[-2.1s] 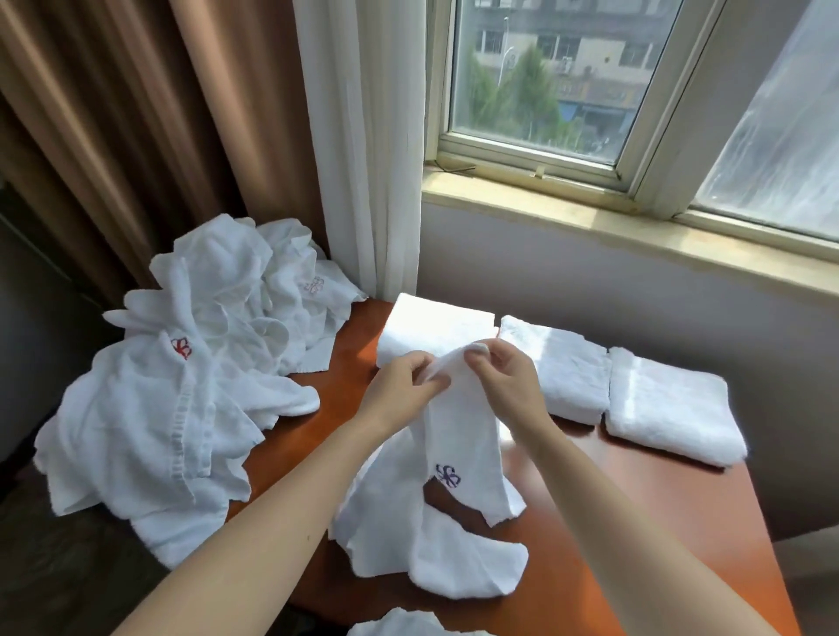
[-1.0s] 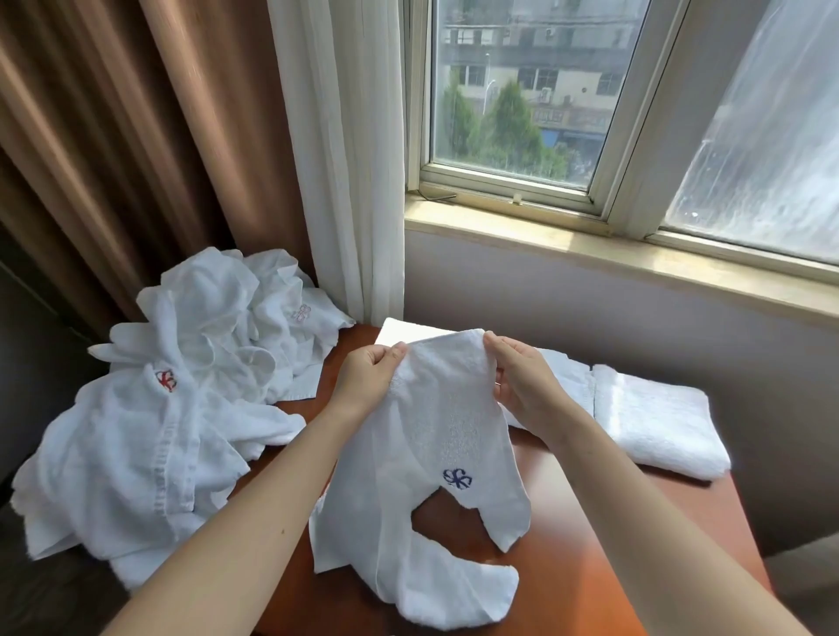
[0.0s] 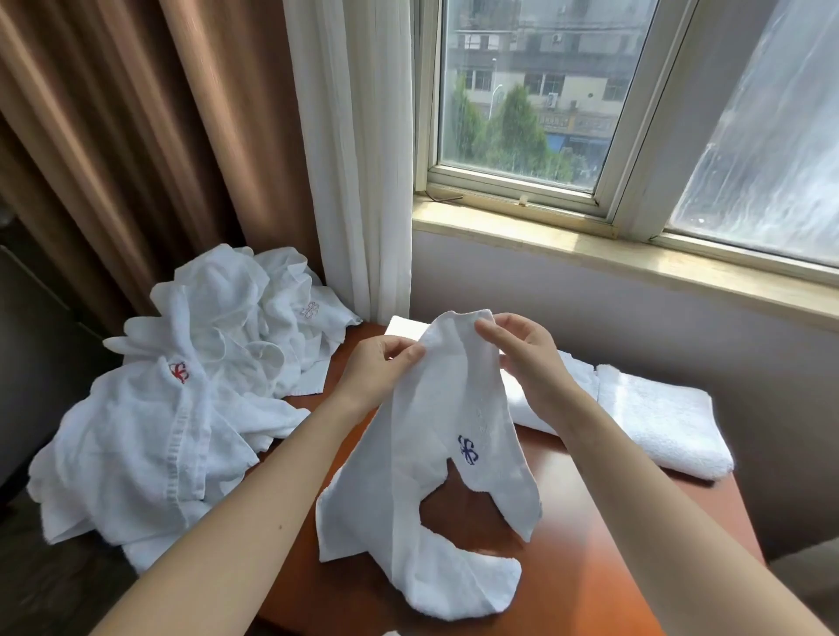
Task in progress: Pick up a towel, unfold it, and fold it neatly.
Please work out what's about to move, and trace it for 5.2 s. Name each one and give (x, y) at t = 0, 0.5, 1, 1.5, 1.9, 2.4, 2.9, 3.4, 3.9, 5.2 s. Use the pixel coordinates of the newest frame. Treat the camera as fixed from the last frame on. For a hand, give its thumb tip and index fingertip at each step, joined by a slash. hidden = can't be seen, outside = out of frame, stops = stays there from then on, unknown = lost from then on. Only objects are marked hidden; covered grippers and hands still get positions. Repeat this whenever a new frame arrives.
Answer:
white towel with purple flower emblem: (426, 439) (423, 443) (432, 436) (429, 437) (455, 439) (451, 402) (447, 412) (457, 426) (451, 431) (454, 424)
left hand: (423, 342)/(425, 348) (445, 351)/(446, 340) (401, 370)/(407, 381) (452, 324)/(449, 333) (447, 352)/(453, 353) (426, 327)/(422, 324) (445, 307)/(449, 317) (454, 369)/(457, 369) (455, 337)/(455, 345) (376, 356)/(369, 364)
right hand: (475, 321)/(470, 332) (463, 329)/(462, 339) (503, 319)/(503, 328) (459, 353)/(469, 365) (486, 315)/(494, 335) (520, 261)/(514, 274) (468, 331)/(464, 346) (506, 310)/(524, 325) (473, 349)/(475, 357) (528, 329)/(550, 343)

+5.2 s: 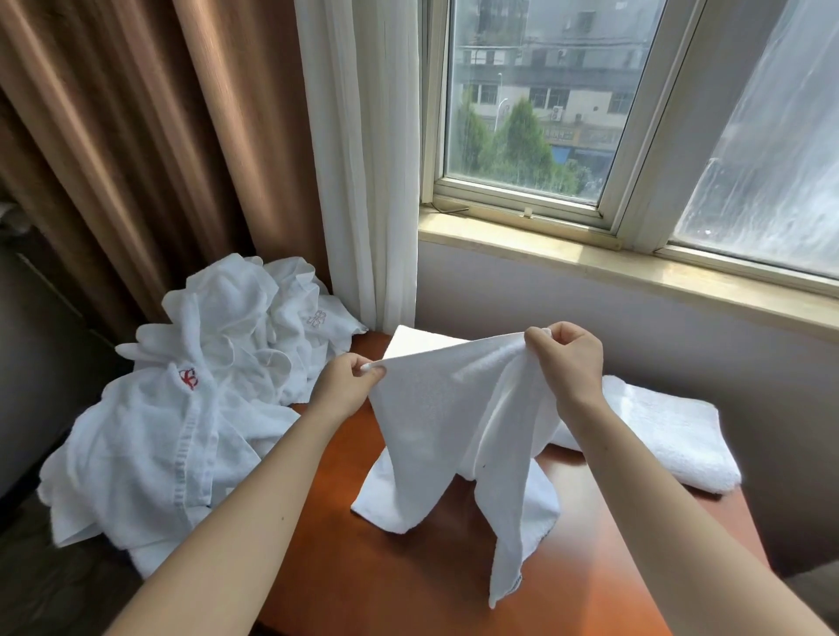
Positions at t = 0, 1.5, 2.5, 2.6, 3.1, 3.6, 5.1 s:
white towel with purple flower emblem: (459, 433) (456, 443) (446, 404) (443, 414) (399, 413) (415, 383) (470, 367)
left hand: (381, 364)/(375, 372) (436, 324)/(456, 324) (405, 223)/(421, 245) (386, 230)/(402, 249) (304, 267)/(316, 294) (274, 268)/(296, 281) (335, 245)/(337, 274)
right hand: (532, 339)/(554, 353) (436, 319)/(445, 318) (447, 293)/(470, 321) (443, 315)/(474, 337) (485, 427)/(513, 412) (528, 334)/(547, 327) (654, 266)/(660, 260)

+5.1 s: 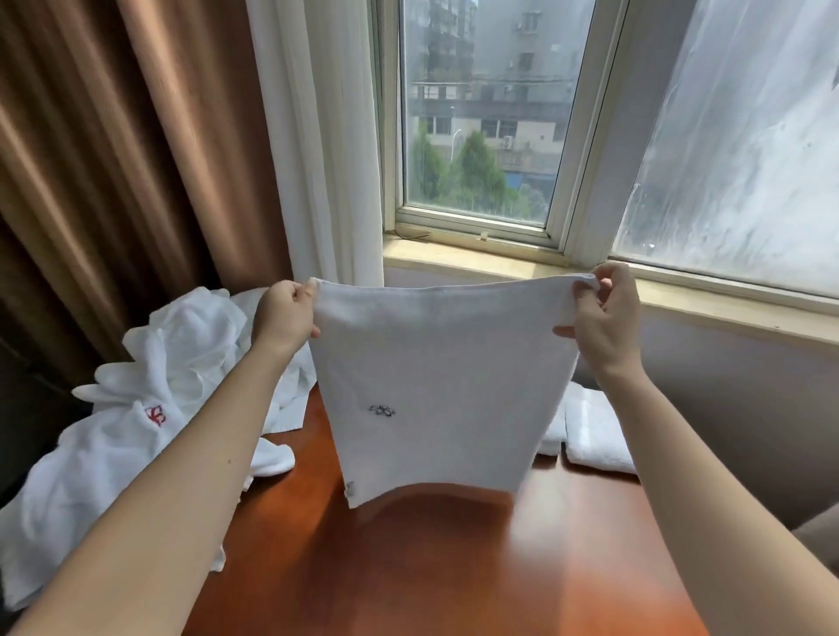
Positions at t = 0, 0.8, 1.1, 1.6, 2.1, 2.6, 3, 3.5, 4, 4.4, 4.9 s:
white towel with purple flower emblem: (439, 380) (352, 392) (353, 424) (387, 351) (320, 603) (314, 614) (357, 576) (374, 580) (380, 576) (389, 577) (397, 573)
left hand: (305, 274)/(308, 301) (238, 255)/(250, 278) (246, 282)/(261, 298) (251, 265)/(265, 282) (199, 512)/(209, 531) (193, 525)/(202, 542) (276, 465)/(275, 483) (364, 503)/(374, 487) (428, 511)/(424, 521) (425, 503)/(427, 501) (421, 547)/(428, 521)
right hand: (590, 279)/(594, 273) (541, 292)/(551, 293) (538, 331)/(546, 334) (570, 295)/(573, 295) outside/(497, 635) outside (493, 581)/(496, 576) (479, 559)/(478, 540) (486, 526)/(478, 534) (495, 525)/(502, 523) (496, 552)/(515, 553)

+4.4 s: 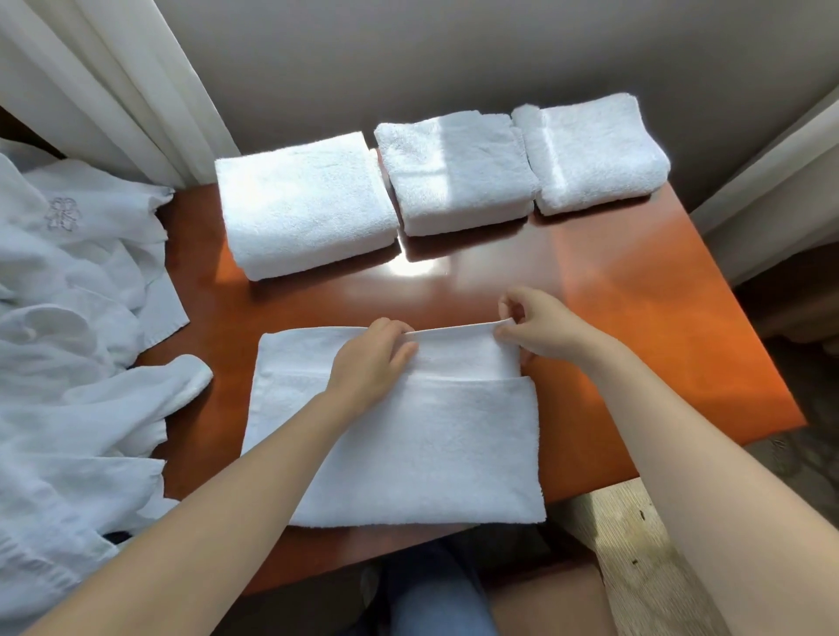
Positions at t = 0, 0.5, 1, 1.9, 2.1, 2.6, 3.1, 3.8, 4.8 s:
white towel with purple flower emblem: (406, 433) (409, 419) (401, 424) (392, 428) (384, 408) (394, 399) (388, 409) (388, 414) (404, 450)
left hand: (409, 341)/(409, 335) (425, 385)/(419, 354) (334, 393)/(304, 382) (248, 419)/(239, 419) (229, 393)/(220, 395) (266, 382)/(255, 387) (267, 426)/(233, 409) (351, 444)/(344, 408) (378, 407)/(390, 369)
right hand: (501, 329)/(509, 325) (507, 353)/(523, 341) (517, 405)/(529, 399) (539, 409)/(530, 409) (536, 378)/(530, 386) (520, 371)/(522, 379) (509, 412)/(532, 370) (463, 435)/(442, 394) (437, 419)/(420, 401)

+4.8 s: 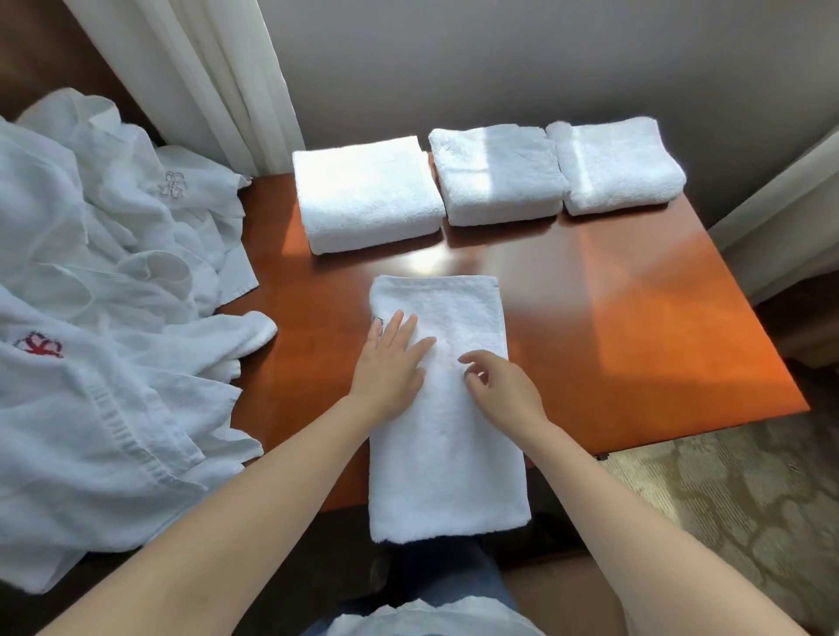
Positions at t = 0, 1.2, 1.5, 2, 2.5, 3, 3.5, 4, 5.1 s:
white towel with purple flower emblem: (442, 400) (439, 345) (436, 357) (439, 381) (441, 380) (442, 371) (436, 328) (435, 300) (432, 306)
left hand: (420, 362)/(432, 332) (415, 348)/(416, 310) (413, 434)/(415, 386) (402, 504)/(416, 462) (384, 500)/(399, 475) (391, 436)/(388, 414) (379, 307)/(371, 295) (384, 247)/(377, 256) (380, 289)/(370, 302)
right hand: (474, 372)/(458, 358) (446, 346)/(448, 305) (465, 412)/(460, 372) (498, 506)/(485, 457) (535, 494)/(504, 466) (514, 454)/(499, 445) (515, 323)/(509, 321) (488, 262)/(490, 274) (487, 299)/(481, 299)

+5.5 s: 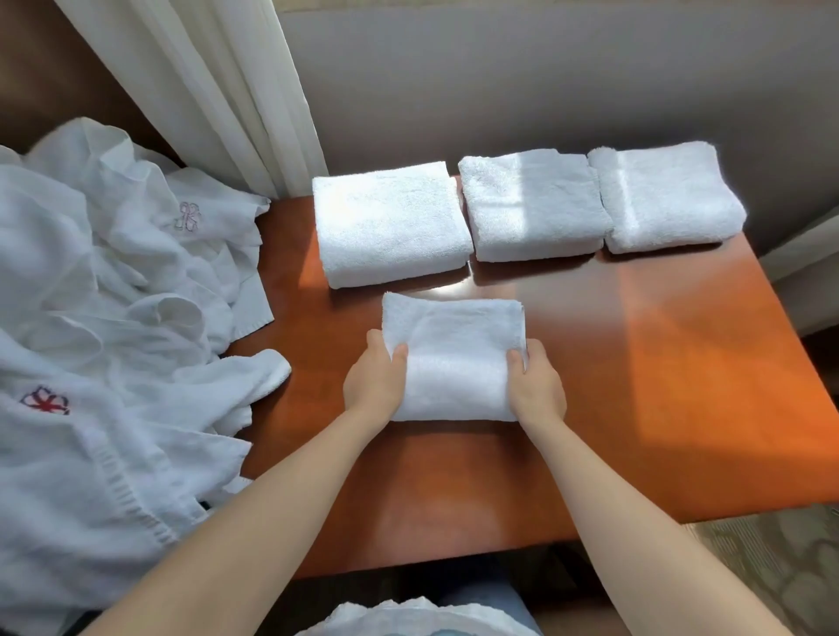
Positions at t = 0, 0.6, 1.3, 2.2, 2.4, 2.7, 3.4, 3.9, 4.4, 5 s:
white towel with purple flower emblem: (455, 358) (454, 359) (454, 359) (445, 386) (442, 405) (455, 407) (711, 226) (719, 150) (681, 171) (676, 179)
left hand: (397, 341)/(384, 348) (434, 349)/(433, 312) (453, 368)/(445, 317) (399, 394)/(395, 348) (396, 401)/(392, 357) (402, 390)/(407, 346) (651, 238)/(656, 177) (671, 165)/(675, 119) (636, 170)/(638, 134) (654, 197)/(643, 168)
right hand: (517, 349)/(516, 354) (500, 344)/(517, 301) (467, 368)/(479, 320) (489, 409)/(504, 358) (487, 422)/(503, 376) (510, 421)/(518, 370) (786, 235)/(789, 176) (789, 160)/(785, 111) (741, 186)/(740, 148) (716, 208)/(696, 178)

